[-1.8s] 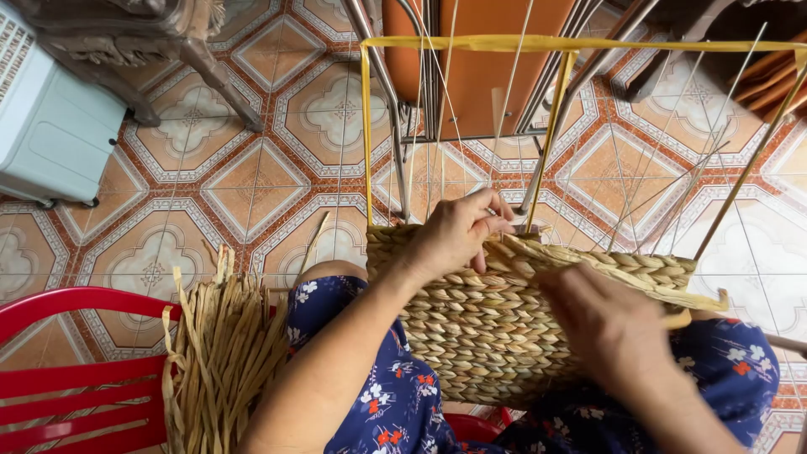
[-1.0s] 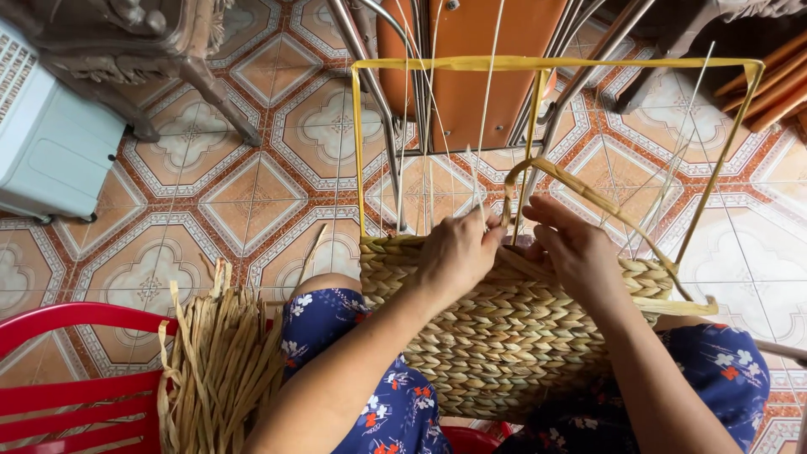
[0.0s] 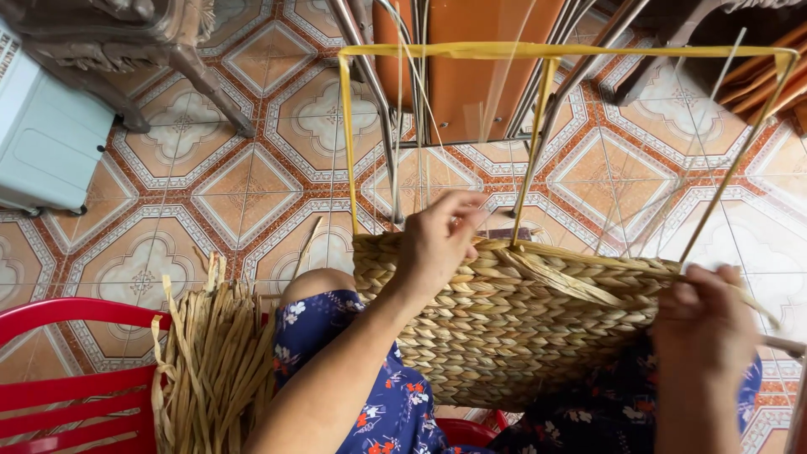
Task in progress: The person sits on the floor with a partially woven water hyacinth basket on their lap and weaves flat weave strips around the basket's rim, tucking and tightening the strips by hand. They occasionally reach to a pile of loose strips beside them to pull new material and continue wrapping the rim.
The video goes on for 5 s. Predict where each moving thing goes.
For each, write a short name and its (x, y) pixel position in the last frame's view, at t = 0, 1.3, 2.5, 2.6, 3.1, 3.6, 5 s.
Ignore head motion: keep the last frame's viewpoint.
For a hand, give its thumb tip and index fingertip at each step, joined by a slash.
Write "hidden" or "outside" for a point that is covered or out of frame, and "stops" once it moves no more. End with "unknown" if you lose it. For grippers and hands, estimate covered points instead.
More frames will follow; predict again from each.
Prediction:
tan water hyacinth weaving strip: (630, 267) (653, 195) (662, 194) (671, 204) (676, 237) (592, 268) (608, 258)
left hand: (479, 215)/(483, 201) (512, 248)/(512, 237) (541, 249)/(539, 238) (538, 251)/(539, 240) (541, 242)/(542, 238) (540, 239)/(543, 241) (555, 243)/(559, 245)
right hand: (679, 284)/(687, 294) (595, 243)/(584, 242) (573, 259)/(573, 238) (571, 248)/(570, 224) (602, 259)/(599, 234) (595, 273)/(613, 271) (638, 248)/(620, 227)

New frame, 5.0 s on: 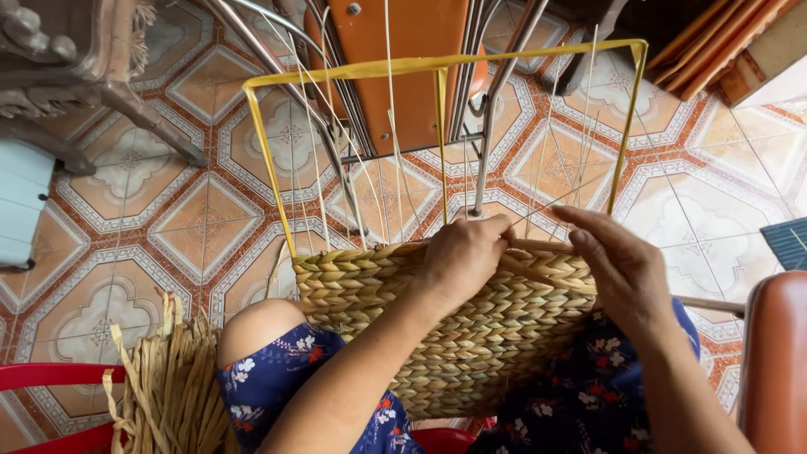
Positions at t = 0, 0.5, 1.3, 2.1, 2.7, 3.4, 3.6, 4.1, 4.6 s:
woven water hyacinth panel on yellow wire frame: (451, 293) (446, 294) (443, 295) (438, 295) (440, 295) (441, 295) (440, 297) (437, 293) (433, 292)
tan water hyacinth weaving strip: (555, 247) (558, 256) (554, 209) (553, 253) (546, 276) (577, 247) (600, 190) (579, 226) (571, 249)
left hand: (506, 237)/(511, 239) (492, 226)/(489, 219) (505, 243)/(500, 242) (521, 242)/(526, 237) (501, 246)/(499, 208) (537, 251)/(532, 239) (524, 239)/(516, 235) (522, 230)/(524, 232) (532, 222)/(527, 233)
right hand: (577, 235)/(560, 216) (564, 259)/(591, 258) (533, 246)/(534, 235) (569, 252)/(578, 243) (560, 284)/(566, 276) (594, 254)/(586, 237) (562, 243)/(563, 228) (599, 230)/(579, 230) (591, 249)/(603, 247)

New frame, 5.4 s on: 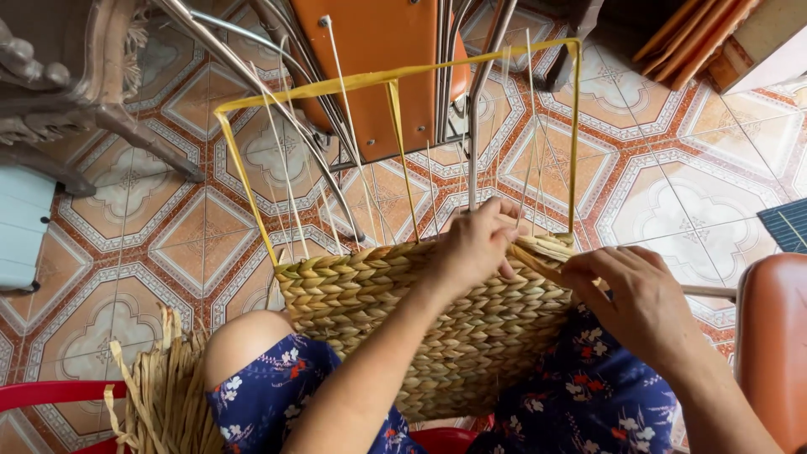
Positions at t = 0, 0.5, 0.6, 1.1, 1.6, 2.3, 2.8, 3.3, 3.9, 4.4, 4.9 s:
tan water hyacinth weaving strip: (545, 266) (560, 202) (574, 209) (553, 229) (553, 237) (586, 248) (595, 184) (593, 158) (572, 238) (583, 245) (550, 192)
left hand: (519, 224)/(518, 218) (523, 233)/(514, 226) (517, 236)/(514, 223) (518, 222)/(523, 220) (511, 218)/(510, 209) (540, 240)/(535, 205) (538, 227)/(526, 225) (534, 221)/(529, 220) (548, 213)/(547, 209) (556, 238)/(548, 195) (542, 219)/(535, 221)
right hand: (565, 280)/(570, 267) (546, 234)/(548, 229) (537, 230)/(537, 221) (558, 231)/(550, 215) (571, 242)/(585, 239) (626, 262)/(625, 250) (564, 230)/(565, 220) (618, 208)/(605, 213) (587, 238)/(590, 236) (604, 273)/(608, 265) (595, 199)/(581, 187)

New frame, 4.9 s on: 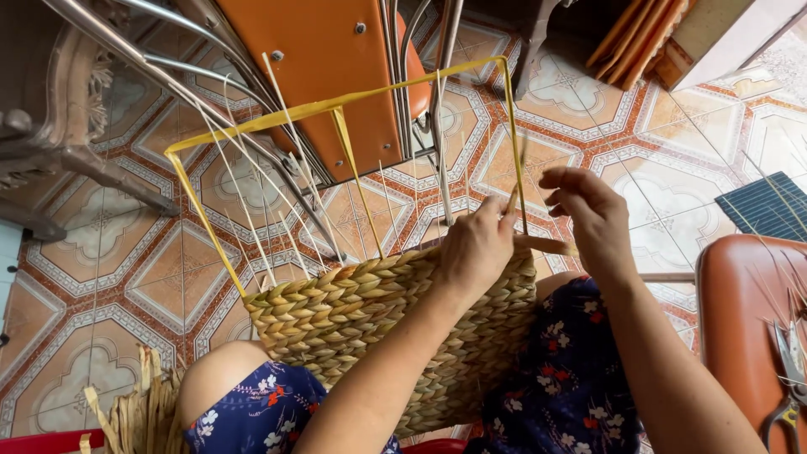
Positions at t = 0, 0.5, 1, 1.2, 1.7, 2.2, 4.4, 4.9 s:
woven water hyacinth panel on yellow wire frame: (393, 305) (395, 300) (393, 302) (396, 301) (399, 299) (399, 301) (432, 288) (436, 286)
tan water hyacinth weaving strip: (517, 189) (566, 204) (538, 225) (505, 203) (466, 192) (505, 180) (513, 282) (513, 282)
left hand: (512, 215)/(506, 218) (515, 214)/(517, 210) (526, 226)/(529, 218) (518, 210)/(515, 227) (512, 220)/(510, 194) (523, 220)/(508, 211) (497, 245)/(493, 240) (500, 245)/(497, 242)
right hand: (559, 192)/(545, 182) (566, 199)/(556, 201) (560, 230)/(556, 201) (557, 236)/(553, 227) (534, 225)/(530, 217) (537, 228)/(525, 222) unknown

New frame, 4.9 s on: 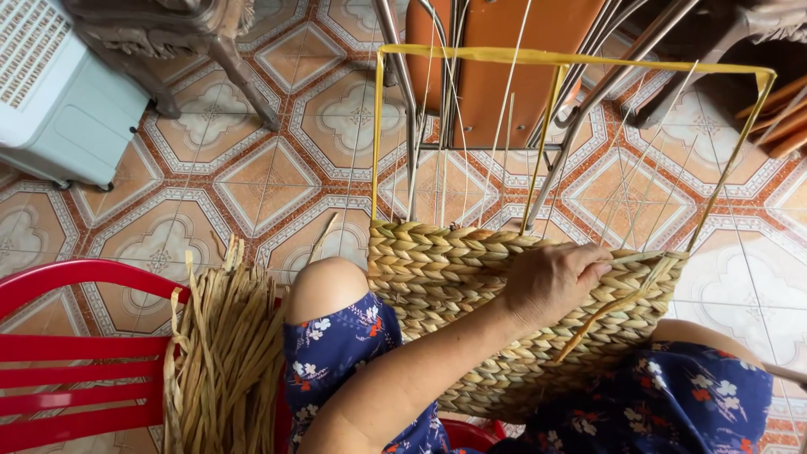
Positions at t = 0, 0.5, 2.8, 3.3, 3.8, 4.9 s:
woven water hyacinth panel on yellow wire frame: (514, 284) (511, 286) (508, 259) (508, 259) (508, 259) (471, 294)
long flat dried water hyacinth strip: hidden hidden (207, 322) (141, 269) (44, 264) (417, 309)
left hand: (611, 268)/(606, 264) (600, 262)/(593, 263) (231, 269)/(218, 266) (103, 190)/(114, 179) (74, 166)/(83, 152) (641, 273)/(634, 267)

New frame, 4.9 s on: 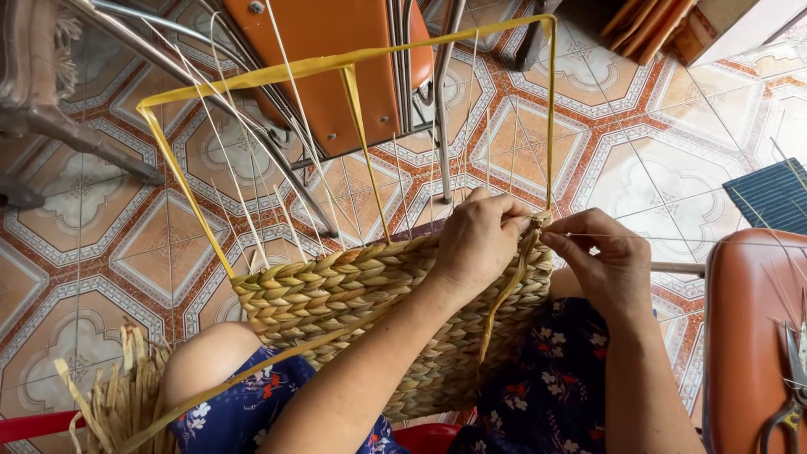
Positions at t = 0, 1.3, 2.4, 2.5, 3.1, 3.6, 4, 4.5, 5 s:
long flat dried water hyacinth strip: (334, 335) (409, 288) (440, 319) (446, 319) (475, 231) (346, 216) (385, 314) (308, 241) (308, 273)
left hand: (527, 224)/(520, 220) (472, 230)/(467, 229) (462, 226)/(457, 208) (452, 220)/(449, 214) (465, 229)/(468, 228) (481, 223)/(481, 236) (500, 263)/(503, 240) (446, 237)/(418, 179) (487, 240)/(457, 237)
right hand: (546, 240)/(550, 235) (511, 225)/(508, 210) (511, 215)/(505, 208) (516, 207)/(516, 204) (497, 229)/(492, 207) (504, 210)/(504, 200) (492, 216)/(483, 206) (490, 220)/(488, 202) (492, 205)/(496, 201)

